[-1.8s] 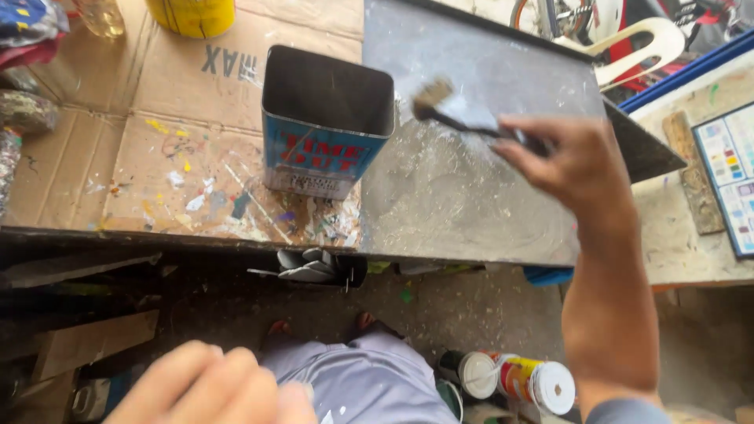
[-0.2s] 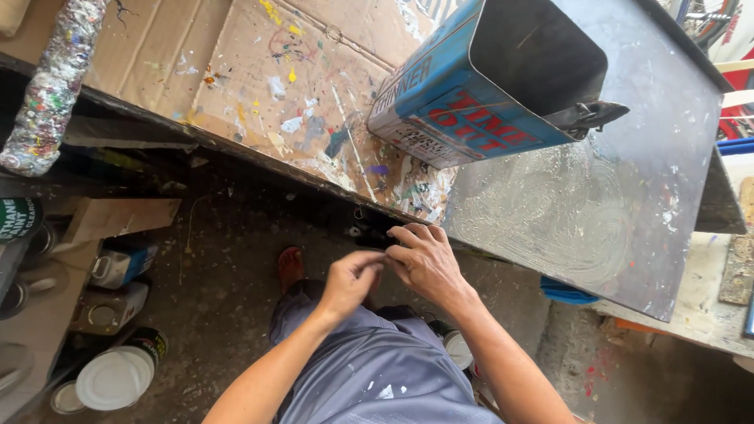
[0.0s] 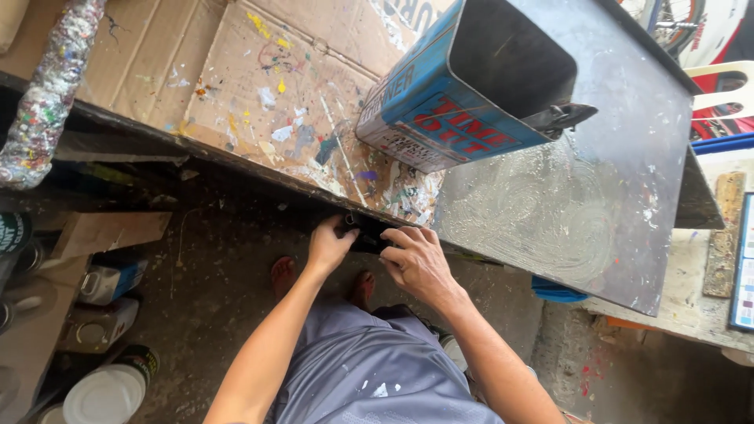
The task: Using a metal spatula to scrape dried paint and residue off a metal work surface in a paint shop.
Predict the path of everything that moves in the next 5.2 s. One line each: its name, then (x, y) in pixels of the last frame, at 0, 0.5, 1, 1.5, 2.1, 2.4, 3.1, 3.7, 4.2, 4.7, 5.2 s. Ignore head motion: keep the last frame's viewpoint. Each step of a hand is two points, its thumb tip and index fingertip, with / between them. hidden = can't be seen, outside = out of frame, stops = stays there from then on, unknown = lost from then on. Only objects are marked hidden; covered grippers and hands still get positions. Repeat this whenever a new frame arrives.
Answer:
metal spatula with red paint marks: (350, 220) (314, 252) (525, 282) (507, 308) (463, 285) (466, 294) (483, 282) (459, 299) (459, 290) (466, 296) (467, 291)
left hand: (359, 232)/(351, 219) (304, 262)/(306, 246) (476, 396)/(479, 387) (458, 311)/(467, 293) (451, 276)/(464, 262) (455, 267)/(465, 253) (477, 211)/(504, 246) (457, 270)/(463, 259) (459, 253)/(466, 244) (459, 272)/(463, 265) (463, 267)/(459, 268)
right hand: (383, 262)/(388, 261) (354, 284)/(365, 257) (533, 264)/(530, 242) (515, 291)/(501, 267) (462, 299)/(466, 270) (470, 324)/(467, 300) (469, 329)/(473, 305) (471, 315)/(460, 296) (481, 286)/(474, 266) (485, 310)/(470, 290) (489, 304)/(472, 286)

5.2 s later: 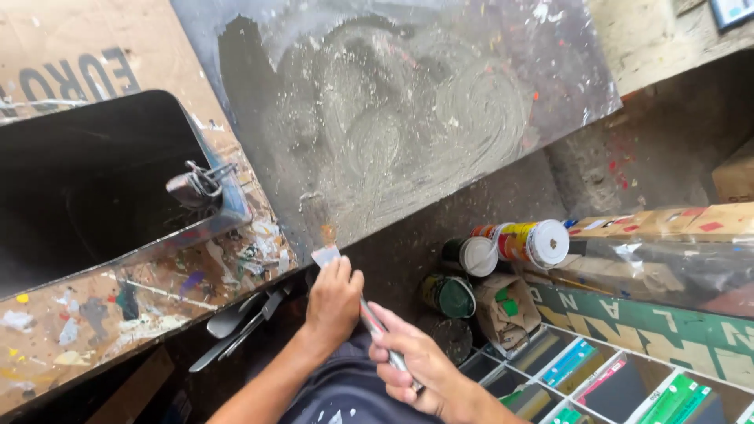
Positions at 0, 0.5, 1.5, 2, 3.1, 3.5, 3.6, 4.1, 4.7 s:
metal spatula with red paint marks: (366, 314) (368, 310) (367, 303) (365, 285) (372, 252) (374, 229) (373, 250) (347, 269) (324, 188)
left hand: (356, 282)/(353, 286) (356, 280)/(357, 283) (360, 281)/(359, 280) (361, 269)/(357, 270) (367, 238)/(363, 237) (366, 217)/(364, 216) (362, 240)/(363, 237) (340, 252)/(341, 253) (312, 175)/(317, 179)
right hand: (376, 338)/(370, 304) (382, 356)/(366, 311) (383, 344)/(361, 307) (385, 328)/(357, 287) (388, 288)/(365, 252) (392, 264)/(371, 229) (393, 291)/(369, 253) (366, 312)/(349, 284) (340, 227)/(324, 190)

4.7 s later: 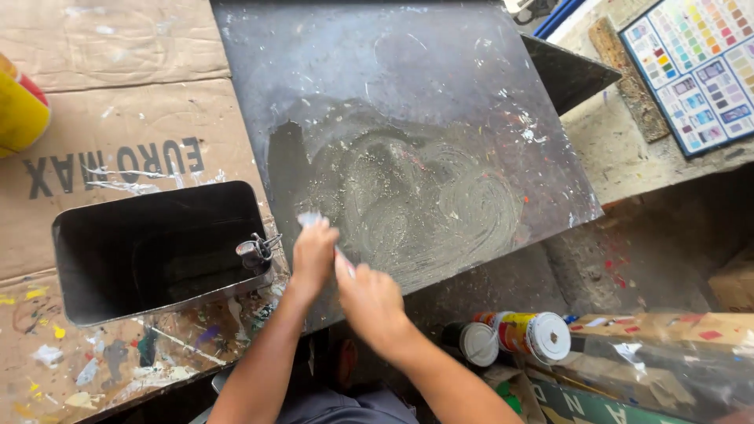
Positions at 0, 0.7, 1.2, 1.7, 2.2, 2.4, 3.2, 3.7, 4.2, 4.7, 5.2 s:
metal spatula with red paint marks: (338, 253) (353, 310) (348, 278) (363, 274) (332, 212) (357, 252) (367, 258) (371, 237) (392, 300) (393, 287) (395, 307)
left hand: (329, 241)/(332, 245) (333, 297)/(336, 295) (329, 269)/(332, 267) (349, 266)/(350, 264) (319, 200)/(324, 204) (344, 248)/(344, 246) (356, 248)/(356, 249) (365, 233)/(361, 229) (382, 285)/(382, 287) (377, 279)/(382, 275) (382, 299)/(383, 297)
right hand: (349, 289)/(340, 255) (378, 337)/(358, 317) (368, 303)/(352, 280) (383, 308)/(366, 281) (342, 234)/(339, 226) (387, 286)/(364, 254) (387, 290)/(374, 262) (396, 267)/(383, 244) (413, 339)/(400, 311) (414, 313)/(398, 280) (420, 347)/(400, 310)

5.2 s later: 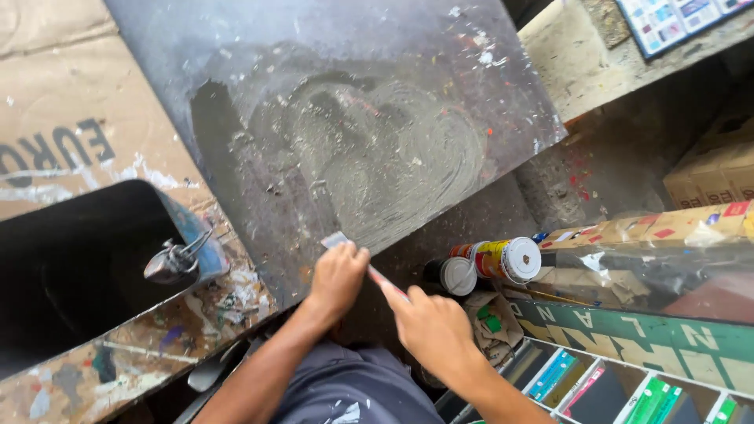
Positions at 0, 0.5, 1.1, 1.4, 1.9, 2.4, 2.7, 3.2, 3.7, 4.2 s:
metal spatula with red paint marks: (372, 272) (348, 297) (339, 283) (344, 294) (344, 313) (354, 289) (366, 275) (384, 275) (403, 263) (406, 230)
left hand: (358, 264)/(359, 262) (335, 286)/(339, 273) (332, 272)/(332, 269) (334, 281)/(336, 277) (331, 299)/(336, 283) (343, 278)/(343, 271) (352, 265)/(353, 263) (376, 263)/(374, 259) (390, 253)/(391, 241) (385, 221)/(387, 221)
right hand: (402, 309)/(376, 277) (378, 339)/(359, 310) (358, 319)/(349, 302) (374, 333)/(355, 307) (377, 358)/(357, 329) (380, 332)/(362, 302) (391, 313)/(375, 286) (403, 307)/(390, 283) (431, 294)/(413, 271) (437, 250)/(420, 234)

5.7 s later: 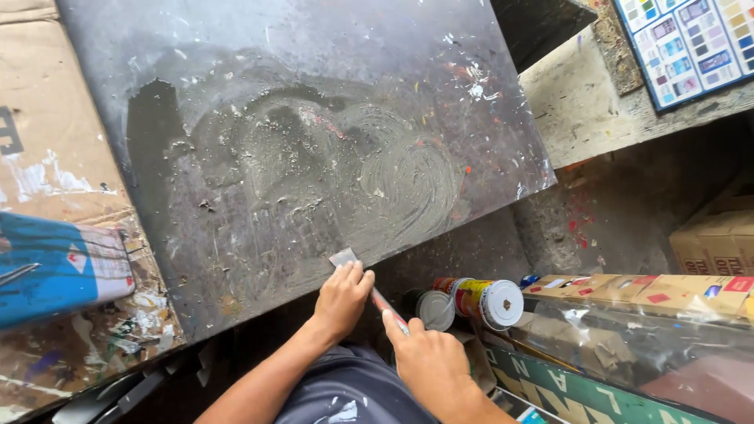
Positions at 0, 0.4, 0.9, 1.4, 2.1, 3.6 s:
metal spatula with red paint marks: (378, 298) (384, 275) (401, 290) (398, 253) (425, 290) (464, 258)
left hand: (362, 284)/(368, 274) (371, 260)/(371, 260) (385, 273)/(387, 271) (389, 242)/(386, 241) (414, 276)/(416, 267) (444, 248)/(446, 244)
right hand: (405, 344)/(388, 312) (410, 314)/(392, 287) (425, 333)/(404, 298) (419, 289)/(397, 249) (447, 326)/(435, 303) (502, 291)/(482, 268)

